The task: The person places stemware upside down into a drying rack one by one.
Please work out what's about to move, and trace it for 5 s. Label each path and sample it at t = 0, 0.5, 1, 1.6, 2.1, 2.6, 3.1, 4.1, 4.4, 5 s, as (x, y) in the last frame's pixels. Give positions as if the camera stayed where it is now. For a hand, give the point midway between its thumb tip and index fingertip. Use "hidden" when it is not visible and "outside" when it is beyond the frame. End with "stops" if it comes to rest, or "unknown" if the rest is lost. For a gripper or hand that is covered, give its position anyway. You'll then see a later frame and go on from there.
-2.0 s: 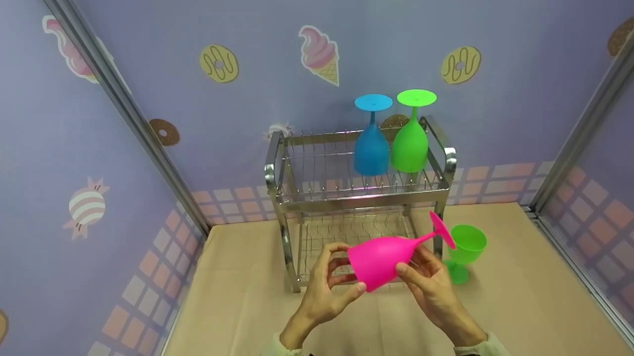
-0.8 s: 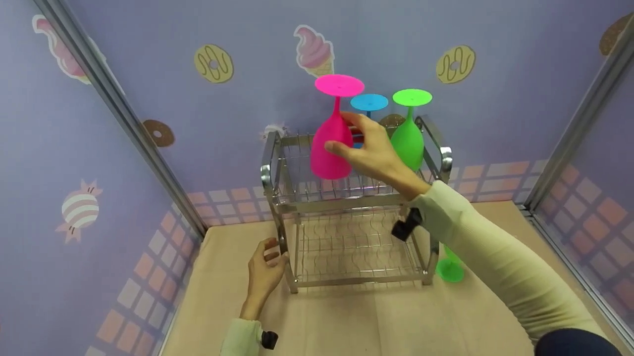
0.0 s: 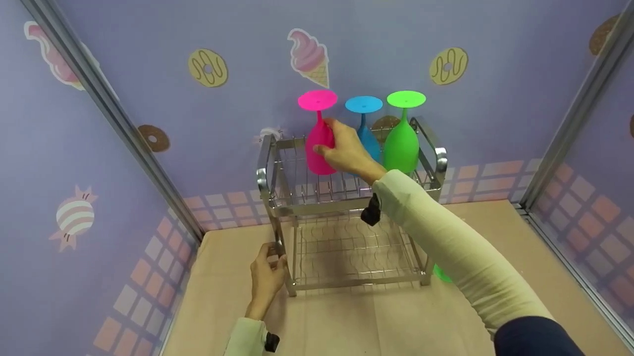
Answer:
right hand: (314, 132) (314, 137) (315, 139) (319, 139) (328, 143) (361, 168) (402, 201) (474, 235) (480, 246) (463, 251)

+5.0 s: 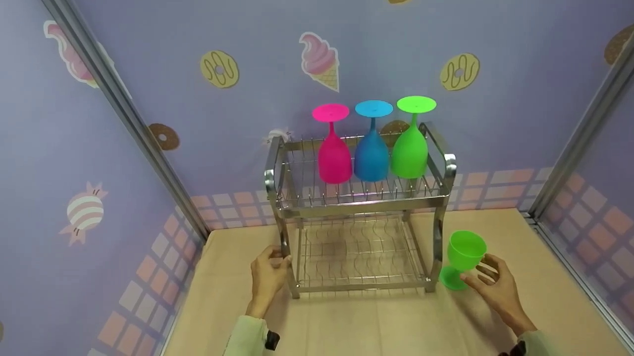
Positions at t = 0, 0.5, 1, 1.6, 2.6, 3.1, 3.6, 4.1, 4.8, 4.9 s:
green plastic wine glass: (463, 259) (462, 260) (460, 261) (465, 261) (462, 266) (435, 267) (422, 275) (401, 277) (394, 278) (396, 280)
left hand: (286, 251) (286, 251) (286, 251) (286, 251) (283, 258) (298, 267) (322, 274) (344, 273) (359, 274) (360, 275)
right hand: (470, 259) (459, 258) (459, 258) (464, 256) (472, 259) (454, 262) (433, 271) (412, 272) (393, 276) (393, 277)

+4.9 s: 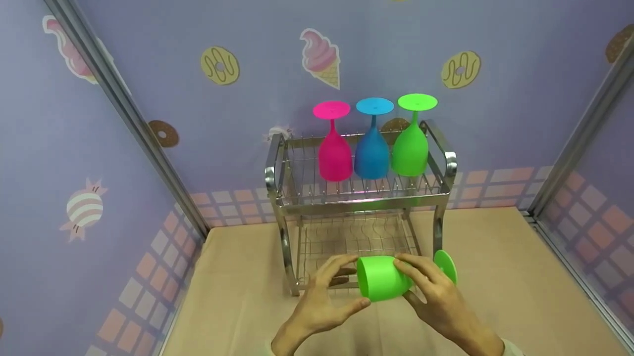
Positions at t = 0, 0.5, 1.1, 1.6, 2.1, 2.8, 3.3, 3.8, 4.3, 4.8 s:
green plastic wine glass: (400, 276) (394, 278) (390, 269) (390, 266) (390, 261) (373, 228) (326, 193) (304, 159) (297, 144) (294, 145)
left hand: (361, 272) (356, 278) (347, 272) (349, 274) (346, 270) (288, 244) (282, 240) stops
right hand: (394, 274) (387, 277) (394, 283) (390, 263) (386, 255) (369, 223) (319, 186) (298, 154) (290, 140) (289, 142)

